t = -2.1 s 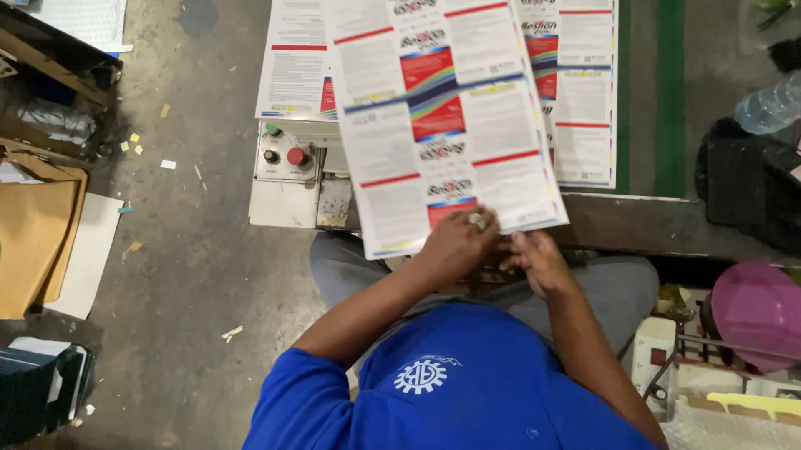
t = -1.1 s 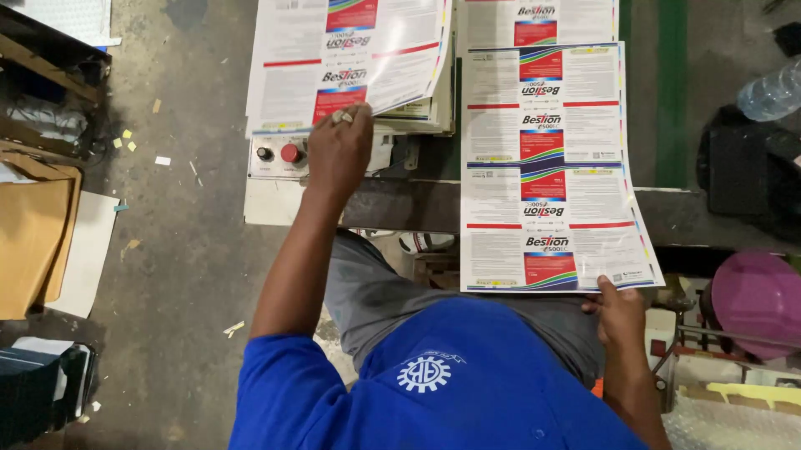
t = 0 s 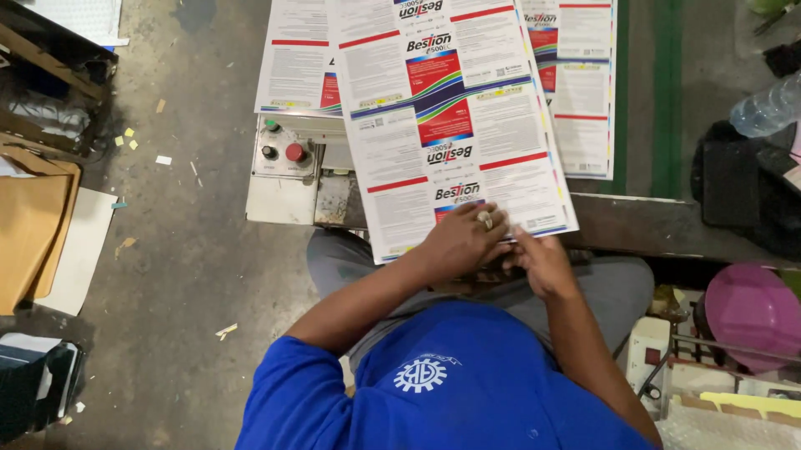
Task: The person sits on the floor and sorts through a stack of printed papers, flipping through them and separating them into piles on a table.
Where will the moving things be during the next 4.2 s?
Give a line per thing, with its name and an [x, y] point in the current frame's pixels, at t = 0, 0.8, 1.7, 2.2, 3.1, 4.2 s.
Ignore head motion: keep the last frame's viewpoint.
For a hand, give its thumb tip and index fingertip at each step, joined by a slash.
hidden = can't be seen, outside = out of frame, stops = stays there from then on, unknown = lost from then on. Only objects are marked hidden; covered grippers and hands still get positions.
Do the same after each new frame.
printed Bestion label sheet: [438, 100] [548, 173] [551, 35] [551, 35] [551, 35] hidden
printed Bestion label sheet: [298, 37] [357, 30] [388, 54] [451, 114] [545, 175] [555, 45]
printed Bestion label sheet: hidden hidden hidden [295, 41] [363, 27] [423, 101]
left hand: [503, 247]/[501, 226] [370, 131]/[369, 117] [422, 190]/[422, 172] [482, 216]/[475, 187] [385, 135]/[383, 129] [502, 242]/[504, 219]
right hand: [518, 232]/[511, 222] [612, 289]/[611, 281] [570, 237]/[574, 226] [545, 232]/[542, 224] [601, 287]/[600, 279] [515, 233]/[501, 217]

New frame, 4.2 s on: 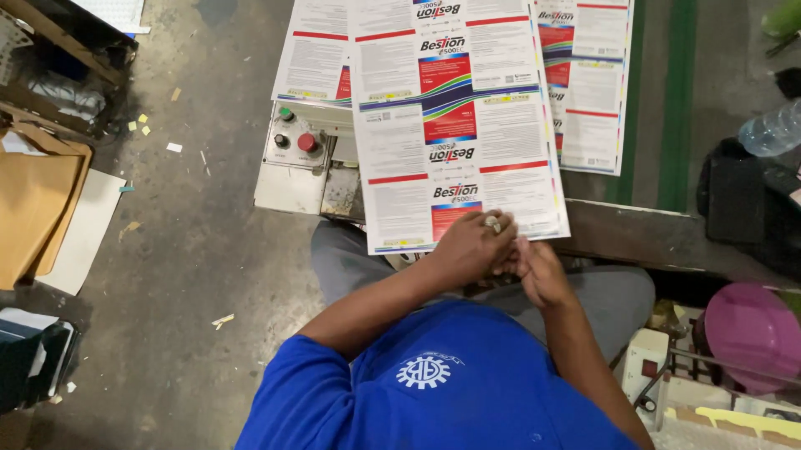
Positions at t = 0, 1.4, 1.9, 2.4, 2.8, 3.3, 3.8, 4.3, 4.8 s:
printed Bestion label sheet: [447, 98] [553, 125] [587, 38] [587, 38] [587, 38] [587, 38] hidden hidden hidden
printed Bestion label sheet: [315, 35] [373, 17] [386, 7] [460, 96] [563, 151] [565, 143] [582, 52] stops
printed Bestion label sheet: hidden hidden hidden [314, 4] [314, 4] [393, 21] [403, 39] [472, 113] [565, 173]
printed Bestion label sheet: hidden hidden hidden hidden hidden hidden hidden outside [380, 0]
left hand: [508, 248]/[510, 225] [408, 143]/[393, 113] [400, 134]/[402, 121] [493, 226]/[496, 209] [407, 151]/[385, 106] [397, 150]/[394, 155] [420, 194]/[431, 168] [443, 179]/[443, 159] [378, 141]/[375, 123]
right hand: [520, 240]/[507, 223] [581, 229]/[577, 222] [554, 238]/[554, 226] [531, 225]/[527, 211] [605, 283]/[606, 275] [587, 263]/[584, 256] [568, 225]/[570, 213] [564, 236]/[564, 228] [622, 295]/[622, 286]

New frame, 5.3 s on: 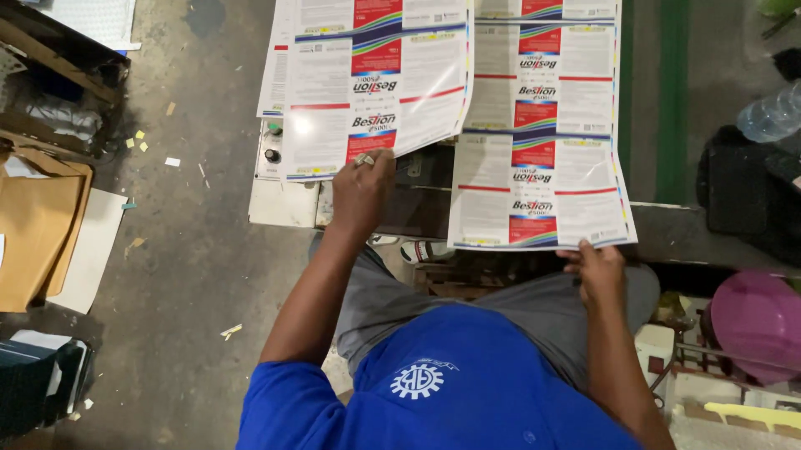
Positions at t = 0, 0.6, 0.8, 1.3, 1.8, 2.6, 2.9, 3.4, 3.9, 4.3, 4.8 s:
printed Bestion label sheet: [534, 134] [559, 59] [559, 59] [559, 59] hidden hidden hidden hidden hidden hidden hidden
printed Bestion label sheet: [376, 37] [430, 102] [454, 114] [552, 164] [534, 158] [523, 81] [542, 10] [542, 10] [542, 10] hidden hidden
printed Bestion label sheet: hidden [297, 28] [297, 28] [354, 19] [372, 41] [368, 59] [377, 66] [474, 108] [540, 151] [533, 107] [533, 28]
printed Bestion label sheet: hidden hidden hidden hidden hidden hidden hidden outside [356, 14] [371, 37] [406, 75]
left hand: [388, 163]/[387, 158] [491, 245]/[495, 225] [482, 221]/[479, 190] [374, 143]/[370, 116] [386, 161]/[384, 158] [399, 184]/[400, 165] [436, 210]/[441, 189] [415, 169]/[416, 155] [368, 150]/[368, 130] [391, 165]/[391, 157] [465, 220]/[466, 200]
right hand: [583, 240]/[579, 234] [518, 239]/[508, 227] [549, 231]/[546, 223] [621, 286]/[620, 280] [585, 267]/[581, 261] [564, 166]/[561, 163] [530, 206]/[527, 196] [567, 232]/[563, 225] [599, 265]/[596, 260] [571, 202]/[567, 197] [511, 235]/[507, 219]

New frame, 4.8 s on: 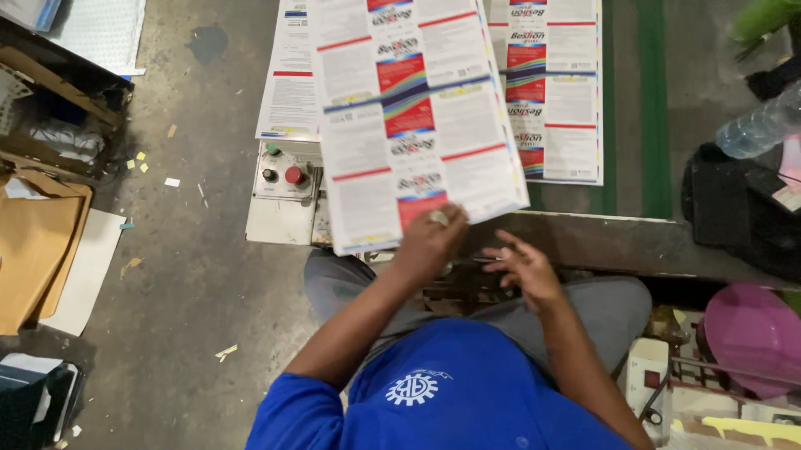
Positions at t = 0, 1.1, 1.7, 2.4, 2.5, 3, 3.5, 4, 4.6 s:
printed Bestion label sheet: [405, 96] [526, 177] [527, 65] [527, 65] [527, 65] [527, 65] hidden hidden hidden
printed Bestion label sheet: [290, 44] [360, 46] [370, 74] [472, 150] [504, 157] [539, 188] [509, 155] [486, 121] [486, 121]
printed Bestion label sheet: hidden hidden hidden [327, 58] [327, 58] [357, 64] [358, 84] [352, 123] [472, 152]
left hand: [462, 234]/[463, 215] [377, 163]/[377, 153] [402, 200]/[404, 178] [422, 157]/[408, 132] [402, 145]/[377, 110] [373, 162]/[372, 158] [388, 184]/[387, 178] [431, 224]/[431, 205] [419, 166]/[412, 135]
right hand: [507, 249]/[503, 233] [590, 288]/[587, 282] [564, 235]/[562, 224] [582, 255]/[579, 247] [600, 267]/[599, 260] [601, 294]/[597, 287] [573, 229]/[570, 221] [532, 242]/[530, 231] [566, 254]/[564, 243]

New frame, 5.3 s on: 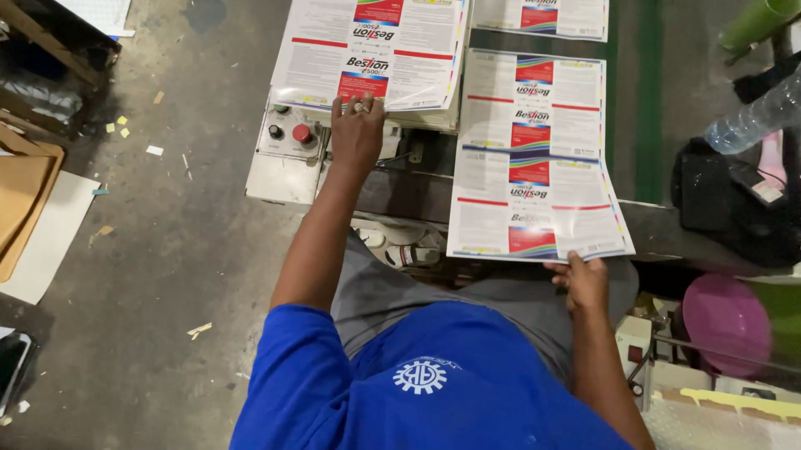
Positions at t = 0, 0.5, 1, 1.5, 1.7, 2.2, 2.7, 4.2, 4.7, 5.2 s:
printed Bestion label sheet: [531, 154] [521, 97] [556, 31] [556, 31] [556, 31] [556, 31] hidden hidden hidden hidden
printed Bestion label sheet: [376, 19] [374, 7] [414, 69] [487, 125] [536, 128] [541, 123] [553, 57] outside hidden hidden
printed Bestion label sheet: hidden hidden outside outside outside outside outside [651, 42] outside outside
printed Bestion label sheet: hidden hidden hidden hidden hidden hidden hidden outside outside [626, 1]
left hand: [384, 114]/[376, 104] [372, 121]/[372, 113] [444, 201]/[452, 178] [455, 211]/[456, 185] [423, 150]/[427, 128] [410, 108]/[403, 74] [400, 103]/[406, 92] [414, 118]/[414, 108] [465, 148]/[469, 130] [471, 173]/[472, 164]
right hand: [572, 253]/[567, 248] [564, 179]/[556, 181] [501, 233]/[494, 220] [547, 238]/[547, 228] [574, 249]/[576, 240] [573, 222]/[570, 216] [566, 168]/[558, 168] [580, 210]/[586, 201] [553, 218]/[547, 210] [562, 215]/[555, 209]

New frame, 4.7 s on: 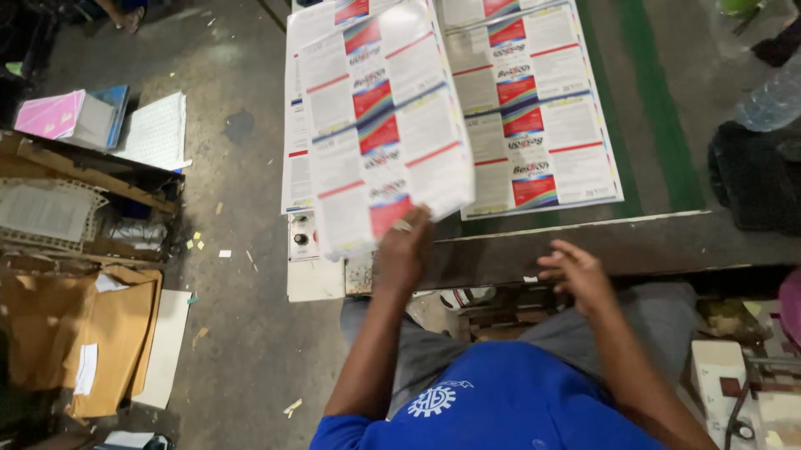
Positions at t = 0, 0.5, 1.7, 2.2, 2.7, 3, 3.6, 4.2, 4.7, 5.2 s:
printed Bestion label sheet: [376, 116] [447, 161] [505, 141] [492, 86] [492, 86] [492, 86] hidden hidden hidden hidden
printed Bestion label sheet: hidden [321, 92] [350, 114] [413, 168] [506, 170] [535, 192] [500, 153] [469, 90] stops
printed Bestion label sheet: hidden hidden hidden [305, 103] [305, 103] [320, 106] [303, 132] [397, 163] [507, 170] [530, 197]
printed Bestion label sheet: hidden hidden hidden hidden hidden hidden hidden [302, 120] [302, 120] [353, 113]
left hand: [429, 227]/[427, 211] [448, 242]/[448, 232] [384, 218]/[383, 208] [502, 284]/[496, 259] [392, 203]/[368, 178] [380, 211]/[366, 188] [372, 219]/[371, 208] [498, 277]/[493, 253] [395, 221]/[372, 192] [376, 215]/[375, 204]
right hand: [558, 254]/[553, 244] [560, 255]/[554, 249] [579, 215]/[576, 213] [512, 275]/[504, 257] [608, 271]/[607, 260] [623, 288]/[621, 280] [572, 231]/[570, 225] [514, 266]/[506, 254] [608, 276]/[608, 267] [613, 301]/[611, 294]

